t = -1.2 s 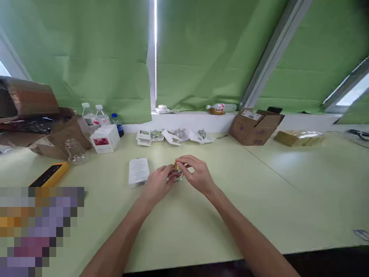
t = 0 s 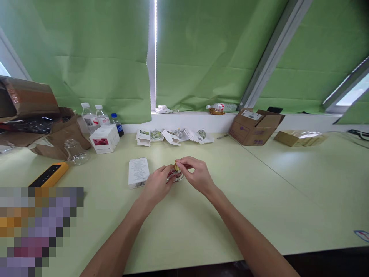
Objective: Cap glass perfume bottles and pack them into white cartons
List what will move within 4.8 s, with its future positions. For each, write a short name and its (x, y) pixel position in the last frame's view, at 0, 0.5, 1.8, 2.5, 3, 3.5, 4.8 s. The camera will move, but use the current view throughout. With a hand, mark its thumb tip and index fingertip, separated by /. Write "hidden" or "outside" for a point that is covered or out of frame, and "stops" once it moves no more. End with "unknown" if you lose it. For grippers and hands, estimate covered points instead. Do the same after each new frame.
glass perfume bottle with gold cap: (178, 174) (177, 174) (178, 174) (176, 173) (176, 172) (182, 165) (190, 155)
white perfume carton: (138, 172) (138, 172) (138, 172) (138, 172) (138, 172) (140, 165) (158, 160)
left hand: (175, 176)/(177, 171) (174, 176)/(177, 172) (174, 176)/(177, 172) (173, 175)/(176, 173) (169, 169)/(167, 163) (150, 168)/(139, 163) (162, 168)/(150, 149)
right hand: (180, 165)/(177, 167) (179, 166)/(176, 166) (178, 167)/(176, 161) (177, 167)/(176, 164) (178, 169)/(180, 173) (184, 163)/(185, 166) (178, 167)/(176, 167)

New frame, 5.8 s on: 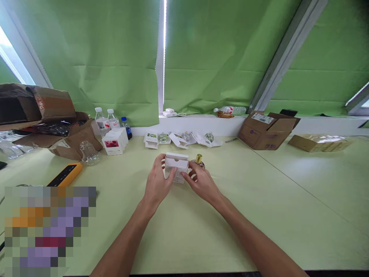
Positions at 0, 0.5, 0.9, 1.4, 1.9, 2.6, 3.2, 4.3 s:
left hand: (175, 168)/(168, 155) (173, 169)/(174, 158) (172, 169)/(176, 160) (172, 169)/(175, 168) (171, 170)/(175, 166) (173, 167)/(175, 167) (173, 166)/(174, 159) (171, 170)/(174, 167)
right hand: (184, 173)/(183, 167) (188, 170)/(191, 157) (190, 170)/(188, 158) (192, 169)/(186, 167) (192, 169)/(186, 164) (192, 167)/(186, 167) (204, 160)/(200, 153) (196, 166)/(198, 165)

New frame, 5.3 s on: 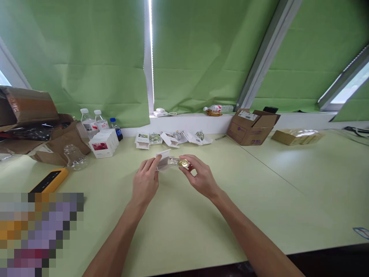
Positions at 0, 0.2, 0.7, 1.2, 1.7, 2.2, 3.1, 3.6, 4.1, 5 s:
glass perfume bottle with gold cap: (180, 163) (180, 164) (177, 166) (175, 168) (172, 171) (173, 172) (174, 177) (172, 178) (170, 179) (167, 178)
white perfume carton: (164, 162) (165, 163) (166, 164) (165, 167) (165, 170) (165, 171) (165, 173) (166, 174) stops
left hand: (155, 172)/(162, 158) (155, 173)/(164, 159) (160, 173)/(164, 155) (164, 173)/(165, 163) (167, 178)/(168, 167) (168, 179)/(169, 172) (167, 181)/(166, 173) (165, 182)/(166, 173) stops
right hand: (183, 168)/(180, 159) (184, 168)/(180, 159) (181, 172)/(177, 162) (180, 173)/(175, 163) (178, 177)/(173, 166) (178, 179)/(174, 168) (174, 185)/(170, 173) (177, 180)/(169, 176) (177, 181)/(169, 177) (174, 181)/(170, 180)

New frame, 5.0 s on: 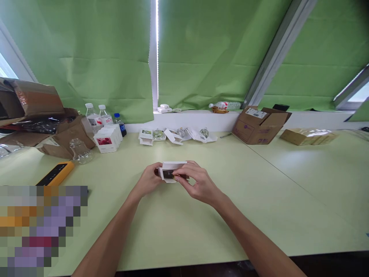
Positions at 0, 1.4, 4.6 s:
left hand: (169, 180)/(170, 172) (171, 180)/(170, 175) (154, 256)/(175, 208)
right hand: (179, 178)/(174, 176) (174, 182)/(170, 176) (176, 174)/(175, 167)

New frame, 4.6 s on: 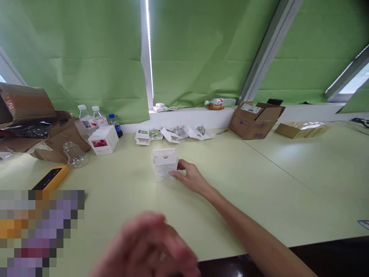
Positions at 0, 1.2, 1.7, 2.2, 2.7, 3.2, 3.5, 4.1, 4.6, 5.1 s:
left hand: (142, 263)/(165, 211) (159, 172)/(162, 159) (158, 170)/(163, 160) (158, 170)/(163, 161) (158, 170)/(163, 162) (157, 170)/(163, 162) (158, 169)/(163, 163) (157, 170)/(162, 161) (158, 169)/(162, 162) (157, 170)/(161, 159)
right hand: (172, 173)/(171, 166) (175, 172)/(171, 156) (174, 171)/(170, 157) (177, 168)/(169, 159) stops

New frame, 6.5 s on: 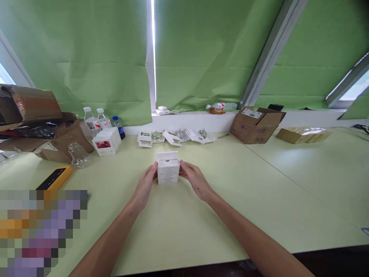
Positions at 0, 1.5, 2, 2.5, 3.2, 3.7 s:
right hand: (183, 161)/(172, 165) (180, 165)/(175, 172) (179, 165)/(172, 169) (180, 165)/(175, 158) (181, 165)/(175, 163) (180, 166)/(175, 161)

